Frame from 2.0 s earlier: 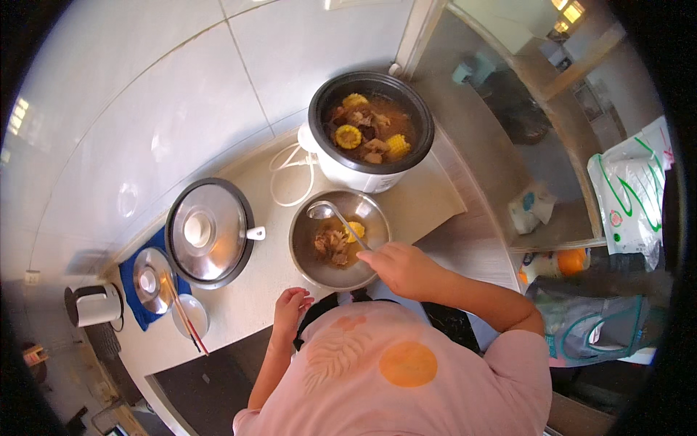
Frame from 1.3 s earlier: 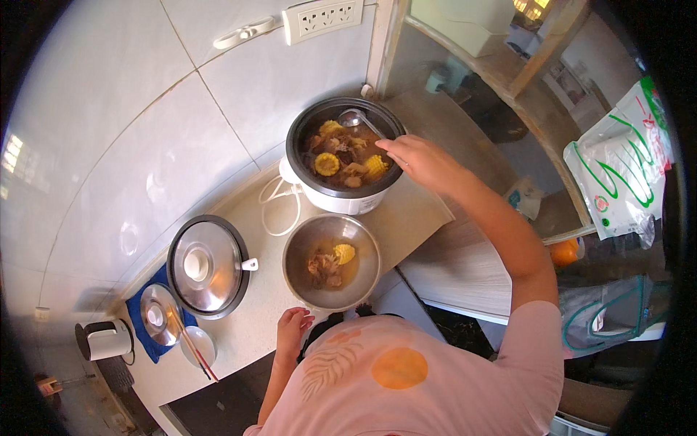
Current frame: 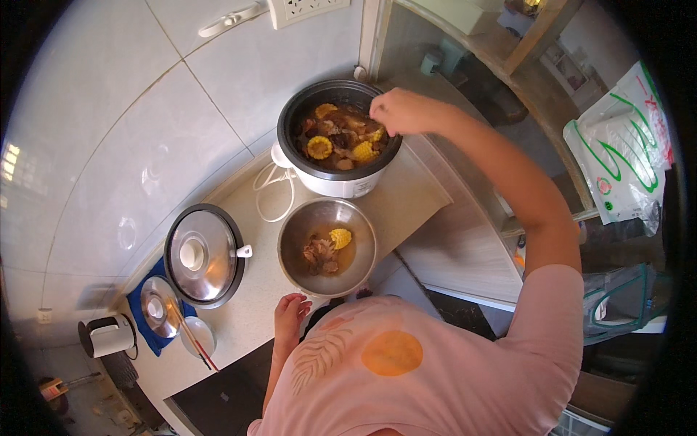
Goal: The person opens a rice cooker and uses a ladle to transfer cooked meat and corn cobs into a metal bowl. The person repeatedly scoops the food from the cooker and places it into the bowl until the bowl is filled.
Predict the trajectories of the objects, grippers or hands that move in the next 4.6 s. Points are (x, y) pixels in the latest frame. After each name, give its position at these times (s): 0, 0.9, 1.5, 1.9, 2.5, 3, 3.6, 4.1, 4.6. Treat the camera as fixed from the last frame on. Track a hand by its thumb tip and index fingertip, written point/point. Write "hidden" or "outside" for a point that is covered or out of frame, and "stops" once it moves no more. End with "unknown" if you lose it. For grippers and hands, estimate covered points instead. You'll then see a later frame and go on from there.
steel ladle: (380, 126) (391, 116) (387, 123) (393, 136) (346, 247) (340, 237) (373, 183) (372, 128) (383, 120)
small corn cob piece: (376, 135) (353, 121) (345, 132) (332, 156) (332, 248) (325, 230) stops
right hand: (378, 114)/(378, 115) (435, 90)/(421, 96) (430, 94)/(415, 103) (455, 93)/(433, 110) (368, 265)/(360, 256) (378, 277)/(360, 266) (445, 167)/(418, 169) (390, 145)/(382, 135) (413, 100)/(401, 107)

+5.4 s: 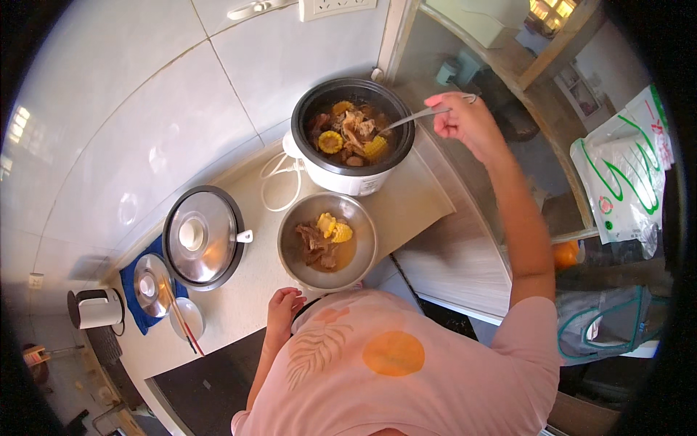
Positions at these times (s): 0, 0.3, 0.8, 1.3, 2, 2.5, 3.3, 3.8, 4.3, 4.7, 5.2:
steel ladle: (401, 121) (409, 111) (354, 231) (345, 228) (384, 123) (401, 132) (407, 126) (395, 146) (343, 246) (336, 245) (336, 246)
right hand: (444, 101)/(427, 108) (470, 79)/(448, 89) (374, 220)/(365, 223) (374, 243)/(365, 239) (403, 151)/(395, 141) (427, 112)/(418, 119) (441, 108)/(426, 112) (453, 114)/(432, 125) (360, 255)/(352, 245) (369, 285)/(356, 271) (372, 284)/(360, 274)

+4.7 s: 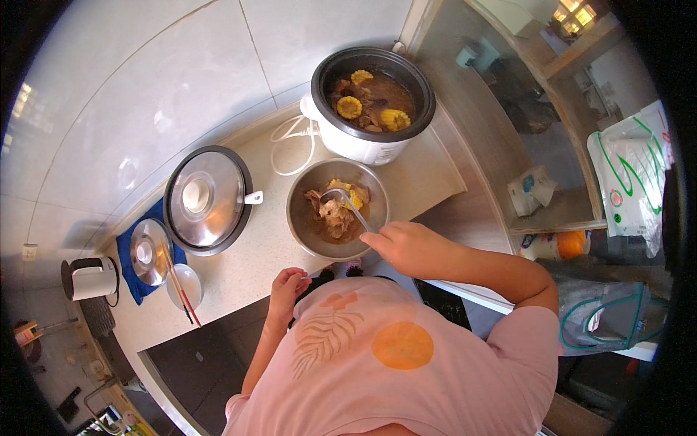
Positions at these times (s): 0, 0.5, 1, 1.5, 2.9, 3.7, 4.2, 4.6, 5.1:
steel ladle: (353, 209) (352, 211) (386, 193) (403, 68) (425, 82) (408, 140) (359, 193) (401, 122) (381, 94)
yellow corn cob piece: (362, 77) (362, 77) (362, 77) (362, 77) (380, 91) (351, 161) (343, 219) stops
left hand: (298, 274)/(301, 272) (303, 270)/(306, 267) (303, 270)/(306, 267) (300, 267)/(303, 265) (299, 259)/(302, 257) (299, 271)/(302, 268) (298, 274)/(300, 271) (297, 271)/(299, 268) (297, 268)/(300, 264)
right hand: (384, 253)/(372, 238) (386, 253)/(375, 242) (419, 194)/(405, 194) (425, 98)/(413, 87) (458, 67)/(445, 72) (459, 107)/(439, 120) (388, 235)/(372, 220) (462, 117)/(440, 116) (399, 111)/(393, 103)

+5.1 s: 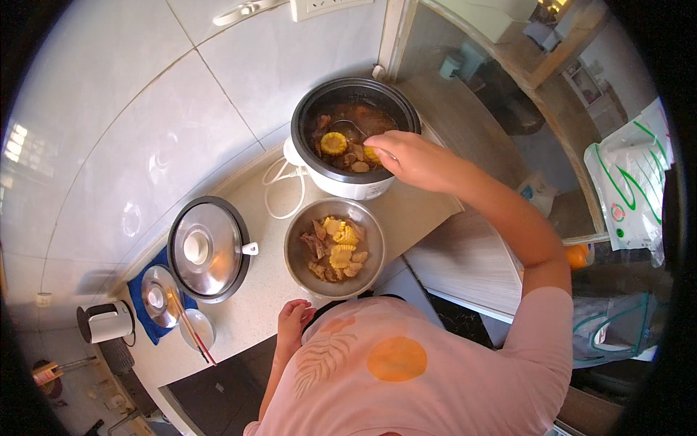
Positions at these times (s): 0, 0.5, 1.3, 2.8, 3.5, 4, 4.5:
steel ladle: (359, 134) (382, 125) (401, 119) (373, 118) (372, 108) (392, 114) (399, 120)
round corn cob piece: (333, 143) (340, 136) (376, 123) (368, 122) stops
chunk of cooked meat: hidden hidden hidden hidden (333, 110) (347, 128) (342, 134)
right hand: (380, 151)/(373, 141) (405, 97)/(394, 110) (420, 105)/(411, 106) (378, 147)/(378, 141) (398, 92)/(385, 98) (427, 87)/(411, 95) (445, 90)/(426, 99)

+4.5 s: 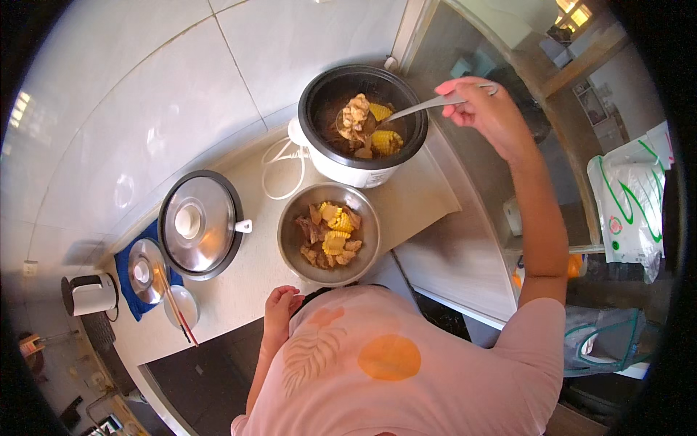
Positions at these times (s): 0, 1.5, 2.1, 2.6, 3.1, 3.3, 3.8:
steel ladle: (412, 110) (386, 178) (362, 112) (367, 116) (376, 107) (386, 106) (407, 117)
right hand: (460, 86)/(440, 93) (446, 151)/(429, 156) (379, 147)/(371, 136) (387, 110)/(378, 115) (401, 88)/(388, 98) (420, 85)/(406, 93) (449, 98)/(430, 104)

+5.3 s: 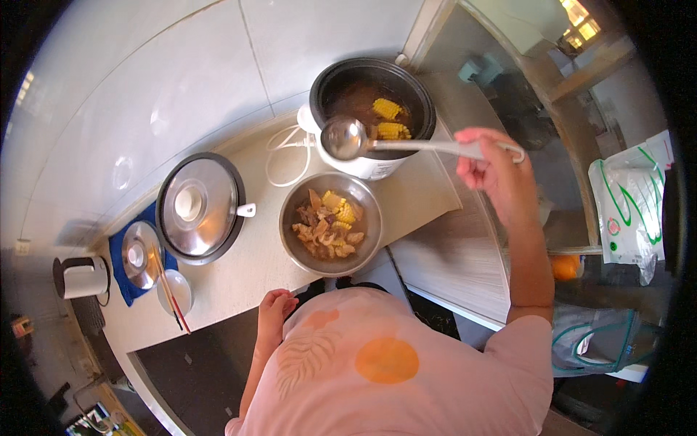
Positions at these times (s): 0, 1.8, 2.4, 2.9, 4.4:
steel ladle: (408, 145) (409, 114) (424, 112) (423, 122) (392, 128)
right hand: (475, 141)/(453, 140) (433, 108)/(418, 114) (461, 98)/(445, 103) (488, 106)/(466, 114) (420, 173)/(416, 163)

